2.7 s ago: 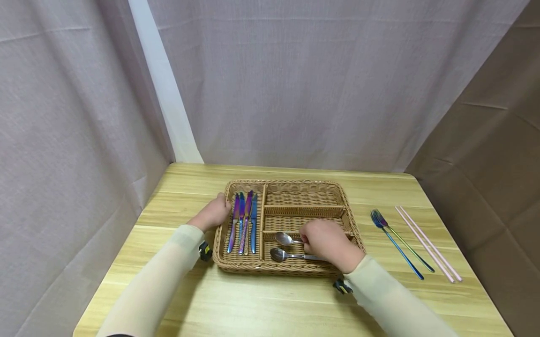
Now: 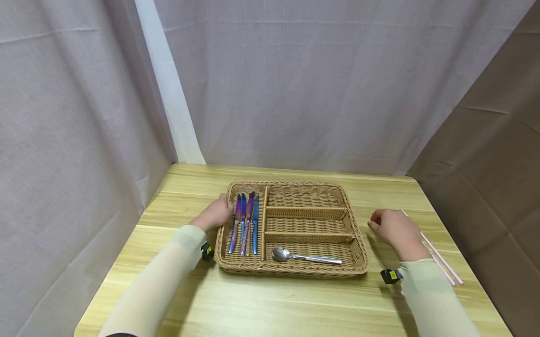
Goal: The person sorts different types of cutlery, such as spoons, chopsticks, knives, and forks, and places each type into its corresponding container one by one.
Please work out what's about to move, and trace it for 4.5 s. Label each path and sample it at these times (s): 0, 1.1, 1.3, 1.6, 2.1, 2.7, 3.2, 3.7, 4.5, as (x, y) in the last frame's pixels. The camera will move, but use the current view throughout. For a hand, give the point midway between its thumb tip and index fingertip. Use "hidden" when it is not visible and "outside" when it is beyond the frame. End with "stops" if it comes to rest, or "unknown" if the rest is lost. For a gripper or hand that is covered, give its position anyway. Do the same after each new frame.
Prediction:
iridescent purple-gold fork: hidden (404, 243) (403, 243) (404, 243) (403, 242) (403, 242) (394, 232) (374, 220) (330, 218)
right hand: (379, 223) (408, 238) (408, 239) (411, 240) (411, 240) (411, 239) (402, 231) (379, 220) (339, 218)

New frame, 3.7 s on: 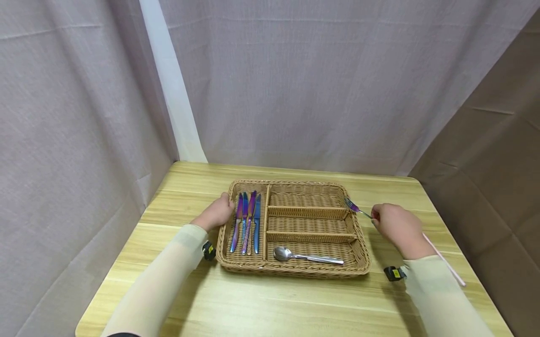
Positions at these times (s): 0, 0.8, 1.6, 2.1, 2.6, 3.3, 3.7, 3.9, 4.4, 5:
iridescent purple-gold fork: (376, 221) (332, 218) (313, 225) (313, 227) (312, 229) (306, 232) stops
right hand: (382, 221) (342, 218) (326, 223) (322, 224) (325, 223) (326, 224) (326, 221) (331, 214) (359, 208) (396, 226)

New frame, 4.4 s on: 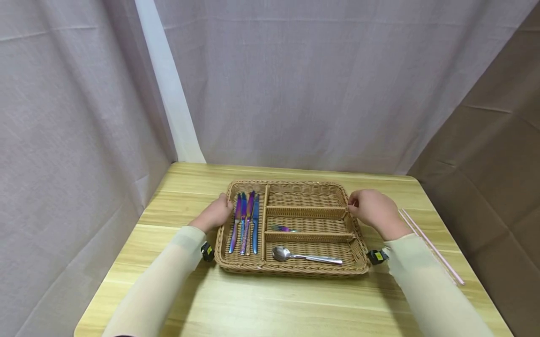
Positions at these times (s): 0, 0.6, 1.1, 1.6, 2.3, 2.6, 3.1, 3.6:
iridescent blue fork: (398, 243) (398, 243) (394, 248) (399, 248) (398, 243) (392, 236) (381, 221) (355, 206)
right hand: (357, 208) (395, 225) (408, 239) (408, 243) (407, 239) (397, 233) (384, 218) (357, 205)

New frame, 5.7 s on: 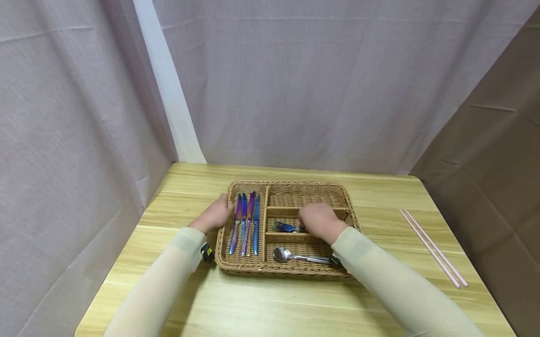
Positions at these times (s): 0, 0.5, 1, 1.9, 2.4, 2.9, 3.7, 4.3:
right hand: (318, 222) (318, 223) (320, 222) (343, 210) (388, 215) (417, 229) (429, 244) (432, 248)

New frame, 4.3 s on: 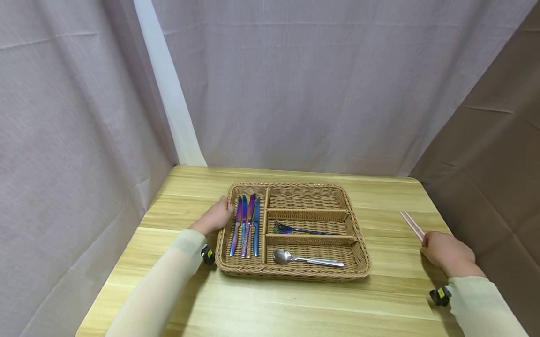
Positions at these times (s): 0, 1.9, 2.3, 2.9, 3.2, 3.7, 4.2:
pink chopstick: (424, 242) (425, 248) (421, 240) (397, 216) (383, 207) (353, 195) (326, 191)
right hand: (432, 250) (437, 251) (431, 242) (407, 217) (391, 206) (364, 195) (340, 190)

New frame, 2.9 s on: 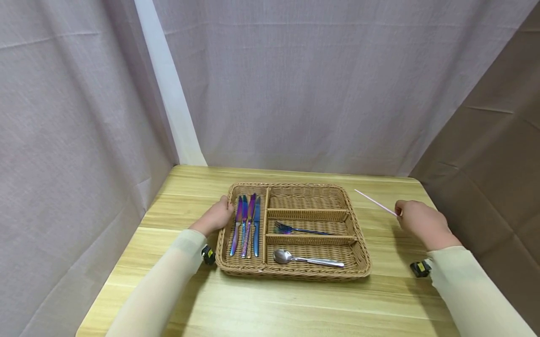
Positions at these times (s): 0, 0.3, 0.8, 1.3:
pink chopstick: (397, 216) (383, 207) (354, 195) (325, 191)
right hand: (407, 217) (391, 206) (365, 195) (340, 190)

